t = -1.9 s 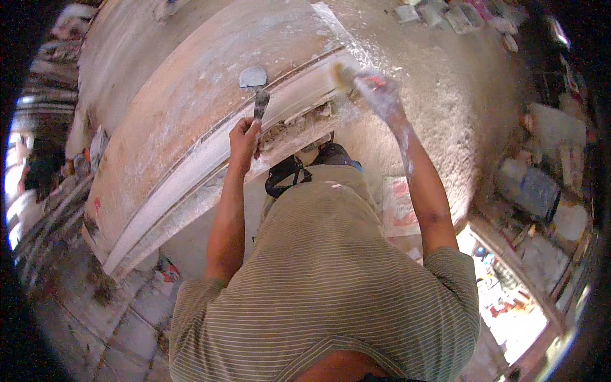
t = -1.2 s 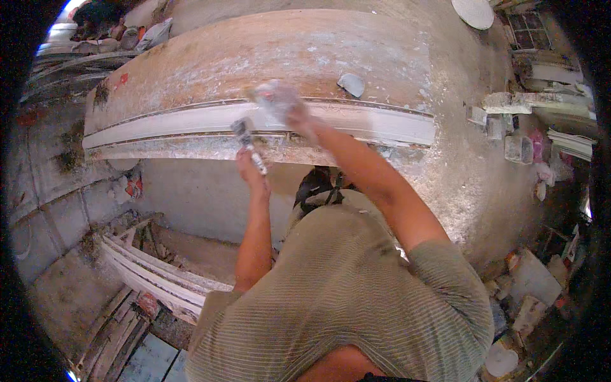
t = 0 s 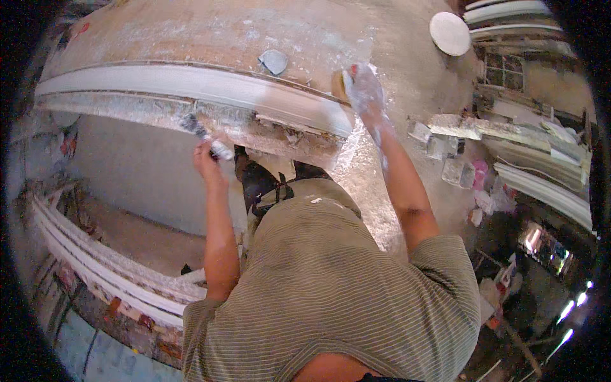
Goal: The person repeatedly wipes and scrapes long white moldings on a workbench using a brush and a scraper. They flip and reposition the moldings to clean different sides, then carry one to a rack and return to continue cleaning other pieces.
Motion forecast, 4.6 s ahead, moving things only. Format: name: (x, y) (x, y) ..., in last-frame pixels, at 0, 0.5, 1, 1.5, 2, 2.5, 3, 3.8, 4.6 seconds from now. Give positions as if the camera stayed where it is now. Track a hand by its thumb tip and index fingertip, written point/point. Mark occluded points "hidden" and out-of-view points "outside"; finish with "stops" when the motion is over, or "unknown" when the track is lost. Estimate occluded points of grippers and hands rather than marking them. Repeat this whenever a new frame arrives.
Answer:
paintbrush with yellowish bristles: (345, 83) (307, 79) (307, 79) (307, 79) (307, 79) (307, 79) (307, 79) (307, 79) (305, 67)
metal scraper with white-crusted handle: (207, 138) (301, 118) (312, 123) (313, 125) (311, 127) (304, 123) (358, 146) (296, 148) (240, 161)
left hand: (208, 142)/(207, 138) (299, 128)/(299, 127) (292, 134)/(299, 132) (293, 132)/(299, 130) (271, 129)/(274, 131) (257, 115)/(256, 110) (258, 125)/(253, 120) (289, 135)/(297, 134) (242, 152)/(254, 149)
right hand: (345, 74)/(352, 71) (315, 138)/(309, 120) (324, 130)/(327, 128) (323, 132)/(323, 125) (316, 134)/(318, 128) (309, 131)/(316, 131) (365, 153)/(358, 144) (301, 143)/(302, 136) (298, 65)/(293, 58)

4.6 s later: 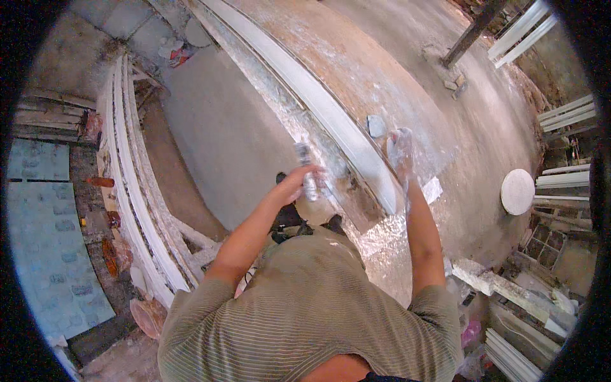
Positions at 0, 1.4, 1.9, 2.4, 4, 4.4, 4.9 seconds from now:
paintbrush with yellowish bristles: (395, 145) (259, 16) (250, 6) (253, 2) (213, 2) outside outside
metal scraper with white-crusted handle: (307, 172) (191, 66) (179, 39) (178, 28) outside outside outside
left hand: (315, 167)/(323, 172) (194, 62)/(196, 65) (182, 36)/(182, 39) (181, 25)/(181, 28) outside outside outside
right hand: (392, 140)/(392, 132) (260, 17)/(262, 17) (246, 7)/(252, 7) outside (209, 4)/(214, 5) outside outside

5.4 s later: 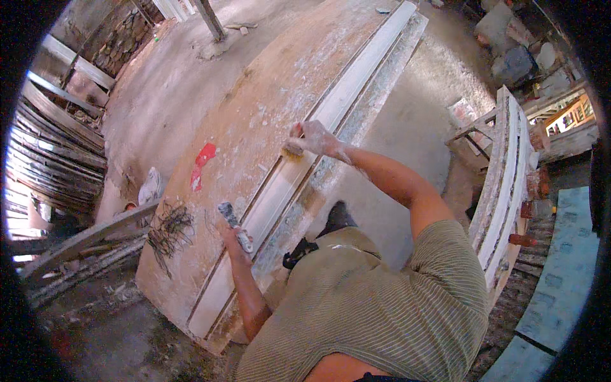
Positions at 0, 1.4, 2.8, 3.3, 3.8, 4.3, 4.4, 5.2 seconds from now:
paintbrush with yellowish bristles: (295, 145) (376, 45) (399, 14) (393, 22) (355, 133) (252, 151) (246, 153) (232, 173)
metal scraper with white-crusted handle: (235, 226) (279, 153) (369, 111) (354, 113) (329, 168) (235, 187) (231, 190) (225, 195)
long white plaster molding: (325, 119) (325, 119) (325, 119) (325, 119) (325, 119) (325, 119) (325, 119) (291, 180)
left hand: (236, 228)/(234, 226) (290, 149)/(287, 151) (377, 108)/(371, 112) (363, 110)/(354, 116) (337, 158)/(332, 164) (282, 260)/(279, 259) (278, 283)/(275, 282) (228, 284)/(204, 285)
right hand: (292, 132)/(299, 130) (377, 38)/(377, 39) (403, 11)/(404, 12) (389, 18)/(388, 21) (361, 158)/(340, 156) (245, 181)/(236, 179) (238, 181)/(227, 178) (242, 271)/(225, 265)

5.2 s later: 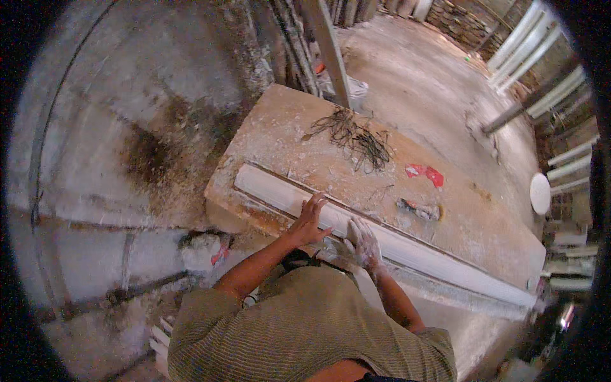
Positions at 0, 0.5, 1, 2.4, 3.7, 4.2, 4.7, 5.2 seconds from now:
long white plaster molding: (406, 251) (407, 254) (426, 256) (430, 246) (399, 252) (441, 269) (445, 255) (414, 270)
left hand: (327, 224)/(320, 196) (232, 172)/(231, 168) (220, 171)/(224, 171) (310, 211)/(313, 211) (354, 215)/(346, 212) (361, 213)/(355, 208) (339, 206)/(332, 201) (367, 240)/(354, 231)
right hand: (348, 240)/(354, 222) (348, 239)/(356, 227) (371, 245)/(381, 243) (388, 237)/(379, 235) (507, 295)/(499, 295) (505, 297)/(505, 295) (505, 279)/(502, 283) (508, 293)/(503, 296)

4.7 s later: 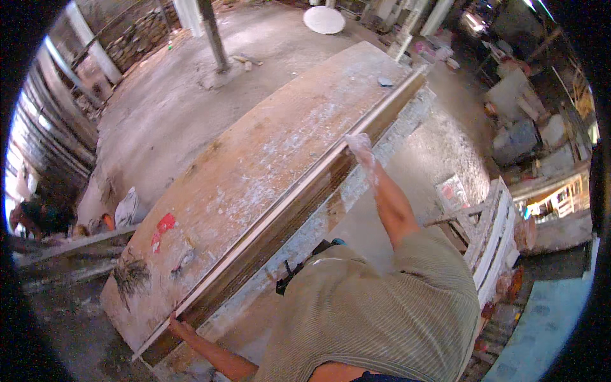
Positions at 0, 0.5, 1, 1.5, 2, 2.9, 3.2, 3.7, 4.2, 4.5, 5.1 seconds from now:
metal scraper with white-crusted handle: (180, 267) (180, 267) (180, 267) (180, 267) (180, 267) (180, 267) (180, 267) (181, 263) (172, 300) (150, 327) (203, 269)
long white plaster molding: (291, 196) (281, 246) (260, 239) (275, 230) (262, 234) (260, 224) (246, 224) stops
left hand: (171, 313)/(170, 312) (186, 322)/(182, 323) (180, 314)/(182, 323) (199, 308)/(205, 317) (196, 307)/(201, 316) (198, 309)/(201, 321) (259, 343)/(264, 339) (293, 363)/(297, 361) (288, 371)/(292, 368) outside/(270, 381) (180, 335)/(166, 330)
right hand: (346, 137)/(348, 145) (370, 137)/(371, 145) (340, 144)/(342, 140) (365, 139)/(366, 134) (371, 137)/(369, 140) (365, 133)/(359, 124) (281, 186)/(273, 177) (184, 265)/(178, 259) (176, 296)/(172, 293) (156, 325)/(150, 322) (203, 265)/(196, 261)

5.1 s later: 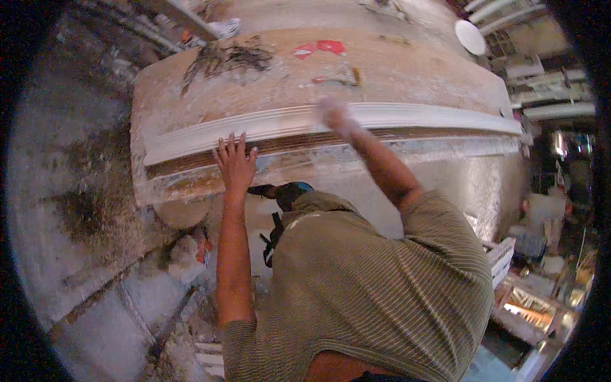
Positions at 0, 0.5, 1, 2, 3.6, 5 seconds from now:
metal scraper with white-crusted handle: (320, 113) (395, 110) (455, 116) (509, 128) (527, 142) (510, 139)
left hand: (253, 151)/(240, 134) (341, 138)/(330, 123) (405, 137)/(396, 126) (476, 136)/(471, 128) (513, 133)/(511, 127) (493, 149)/(490, 142)
right hand: (323, 109)/(319, 101) (395, 112)/(395, 109) (455, 120)/(454, 114) (509, 131)/(507, 131) (526, 144)/(523, 143) (510, 140)/(506, 137)

